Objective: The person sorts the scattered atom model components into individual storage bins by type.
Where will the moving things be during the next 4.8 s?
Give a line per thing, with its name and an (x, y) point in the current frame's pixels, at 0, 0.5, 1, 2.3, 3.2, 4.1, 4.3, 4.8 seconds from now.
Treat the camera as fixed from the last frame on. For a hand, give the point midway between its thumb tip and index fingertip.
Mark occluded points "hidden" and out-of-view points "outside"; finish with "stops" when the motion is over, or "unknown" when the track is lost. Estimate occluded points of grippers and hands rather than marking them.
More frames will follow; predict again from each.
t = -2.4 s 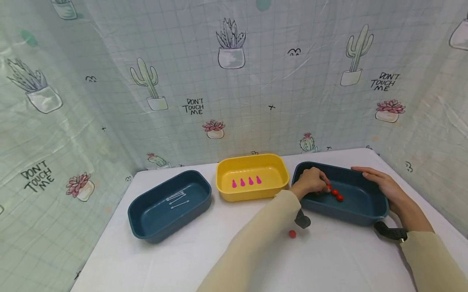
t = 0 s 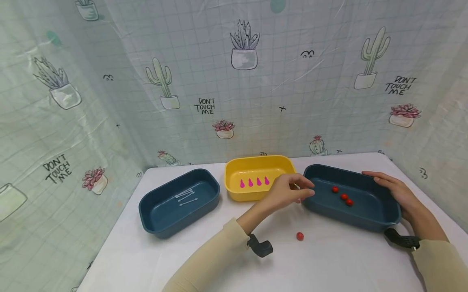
small red atom ball: (300, 236) (300, 236) (300, 236) (300, 237) (301, 235) (293, 199) (296, 191) (308, 176)
left hand: (313, 191) (298, 208) (291, 222) (299, 238) (300, 237) (292, 199) (295, 192) (307, 178)

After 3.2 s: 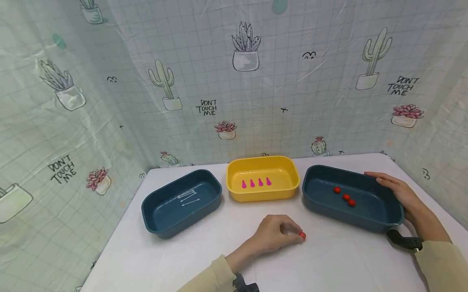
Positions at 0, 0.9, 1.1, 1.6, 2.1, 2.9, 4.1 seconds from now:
small red atom ball: (303, 236) (295, 199) (298, 191) (309, 177) (317, 171) (332, 175) (344, 194)
left hand: (301, 237) (293, 200) (296, 192) (308, 178) (316, 172) (331, 175) (343, 194)

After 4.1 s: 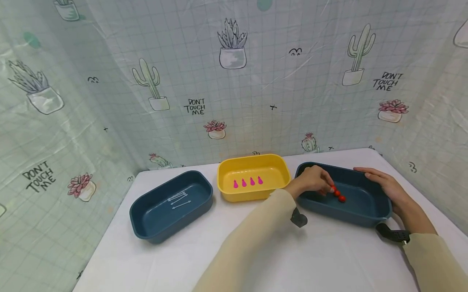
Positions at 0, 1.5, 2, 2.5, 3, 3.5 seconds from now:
left hand: (333, 189) (336, 188) (332, 182) (320, 187) (290, 190) (250, 184)

